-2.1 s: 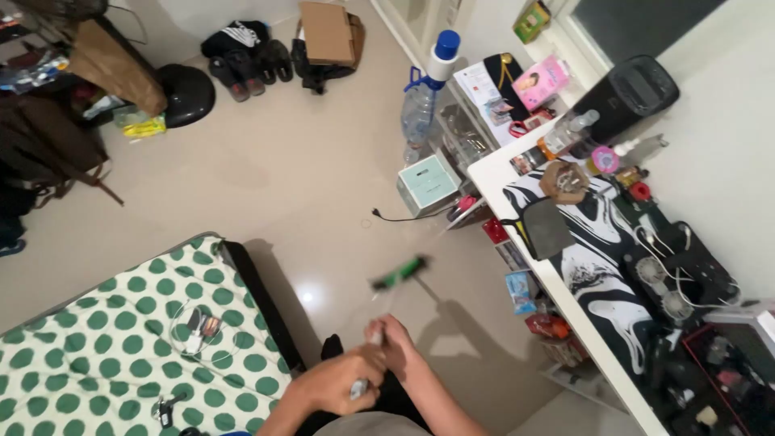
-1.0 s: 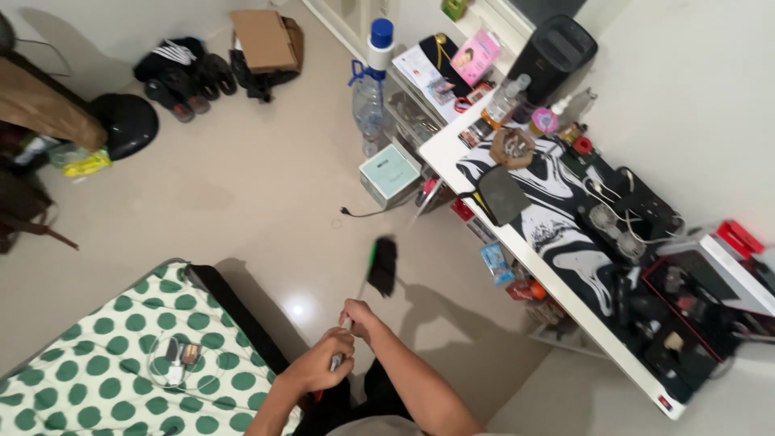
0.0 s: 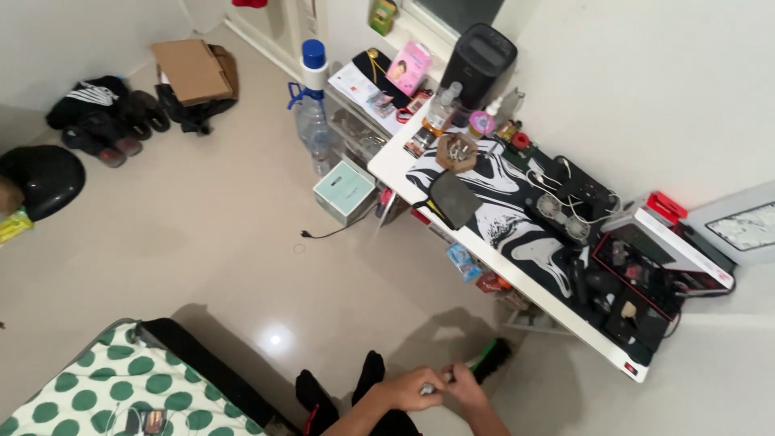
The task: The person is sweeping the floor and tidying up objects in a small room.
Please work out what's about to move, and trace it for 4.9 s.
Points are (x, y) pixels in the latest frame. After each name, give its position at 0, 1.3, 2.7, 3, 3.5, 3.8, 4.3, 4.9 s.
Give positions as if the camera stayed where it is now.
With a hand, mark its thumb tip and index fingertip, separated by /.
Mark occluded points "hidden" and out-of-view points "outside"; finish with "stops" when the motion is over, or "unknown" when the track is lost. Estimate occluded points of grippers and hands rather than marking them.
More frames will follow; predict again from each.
green and black broom with white handle: (480, 366) (400, 316) (348, 300) (451, 349) (446, 342) (372, 299) (349, 300) (480, 352)
left hand: (440, 401)/(442, 392) (356, 399)/(341, 390) (373, 433)/(381, 425) (422, 416)/(418, 414) (430, 388)/(427, 383) (389, 381)/(380, 386) (387, 413)/(380, 411) (446, 388)/(447, 379)
right hand: (433, 380)/(441, 369) (377, 331)/(379, 338) (356, 340)/(362, 344) (432, 361)/(428, 368) (405, 360)/(410, 358) (353, 328)/(356, 339) (348, 332)/(355, 340) (439, 375)/(443, 364)

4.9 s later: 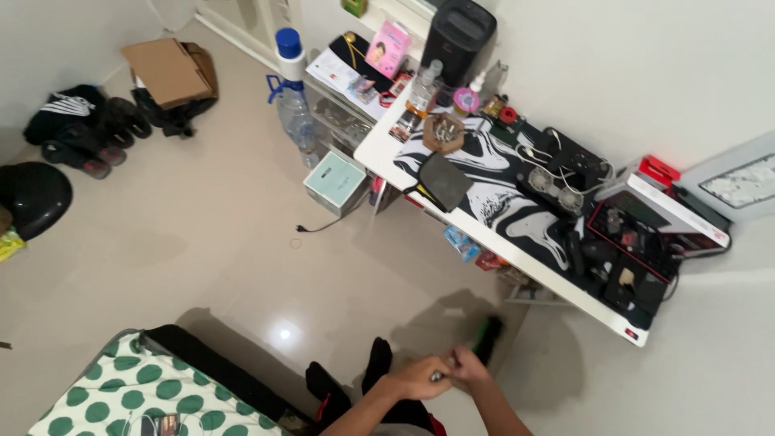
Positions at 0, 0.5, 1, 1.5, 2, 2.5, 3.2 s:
green and black broom with white handle: (480, 343) (371, 274) (291, 246) (336, 299) (303, 255) (267, 215) (252, 201)
left hand: (446, 384)/(447, 374) (371, 343)/(368, 343) (357, 333)/(349, 337) (367, 419)/(354, 422) (356, 362)/(349, 358) (312, 309)/(312, 297) (250, 259)/(243, 257)
right hand: (441, 367)/(445, 355) (353, 297)/(351, 304) (311, 283)/(317, 284) (339, 334)/(349, 342) (323, 292)/(321, 290) (285, 262)/(282, 262) (272, 239)/(274, 244)

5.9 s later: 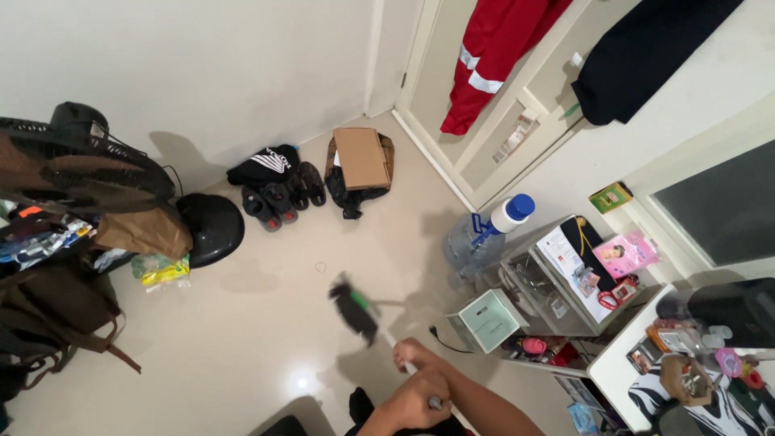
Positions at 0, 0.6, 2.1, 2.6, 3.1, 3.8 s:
green and black broom with white handle: (375, 327) (317, 310) (258, 287) (327, 244) (384, 228) (384, 232)
left hand: (449, 407)/(442, 405) (341, 395)/(340, 392) unknown
right hand: (391, 352)/(394, 356) (313, 353)/(314, 367) (277, 311)/(284, 310) (336, 285)/(334, 287) (385, 264)/(387, 267) (400, 252)/(407, 256)

